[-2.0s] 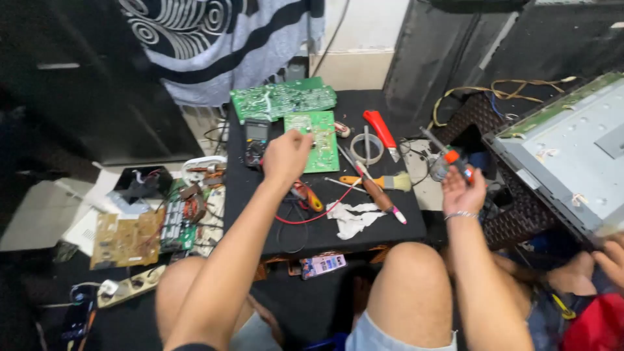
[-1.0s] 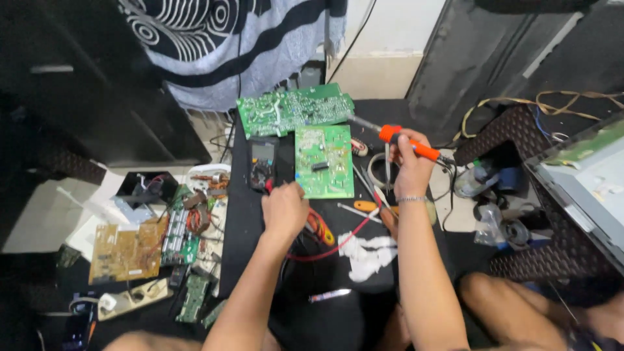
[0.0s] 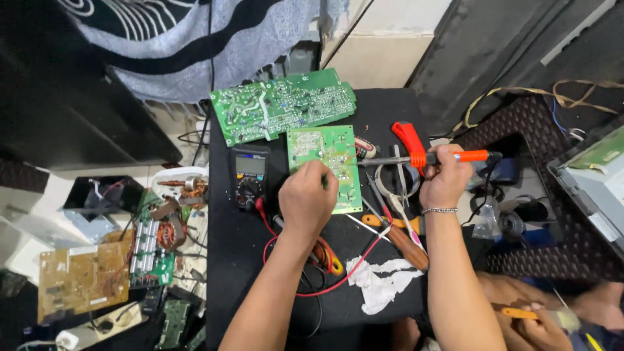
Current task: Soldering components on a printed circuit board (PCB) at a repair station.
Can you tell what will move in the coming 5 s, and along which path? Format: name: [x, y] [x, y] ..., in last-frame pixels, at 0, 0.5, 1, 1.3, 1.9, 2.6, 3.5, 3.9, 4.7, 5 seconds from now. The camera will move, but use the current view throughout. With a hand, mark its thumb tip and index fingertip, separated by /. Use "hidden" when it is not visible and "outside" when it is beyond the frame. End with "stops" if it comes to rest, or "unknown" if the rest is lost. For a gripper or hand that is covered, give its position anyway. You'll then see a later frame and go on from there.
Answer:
orange soldering iron: [427, 158] [418, 160] stops
left hand: [323, 170]/[325, 180] [331, 175]/[332, 187] [334, 177]/[335, 185] [332, 178]/[333, 185] [333, 178]/[334, 185] stops
right hand: [446, 146]/[438, 151] [432, 148]/[425, 154] [430, 149]/[423, 154] [428, 150]/[422, 155] stops

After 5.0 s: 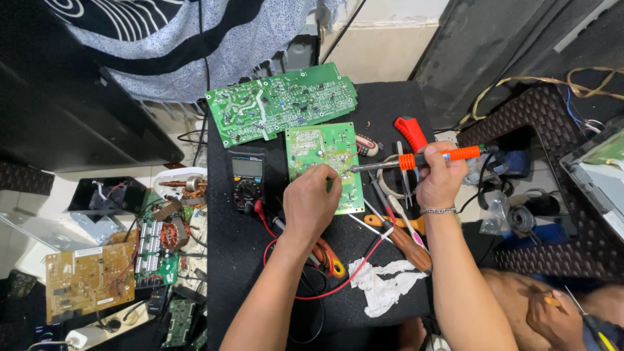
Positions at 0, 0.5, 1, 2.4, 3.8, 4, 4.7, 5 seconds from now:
left hand: [333, 177]/[333, 183] [336, 177]/[334, 183] [336, 176]/[335, 185] [336, 179]/[338, 180] [335, 171]/[334, 174] [332, 172]/[330, 172] [335, 178]/[339, 169] [335, 179]/[339, 170]
right hand: [429, 147]/[425, 151] [429, 147]/[424, 153] [430, 147]/[424, 152] [429, 152]/[424, 155] [425, 161]/[425, 159] stops

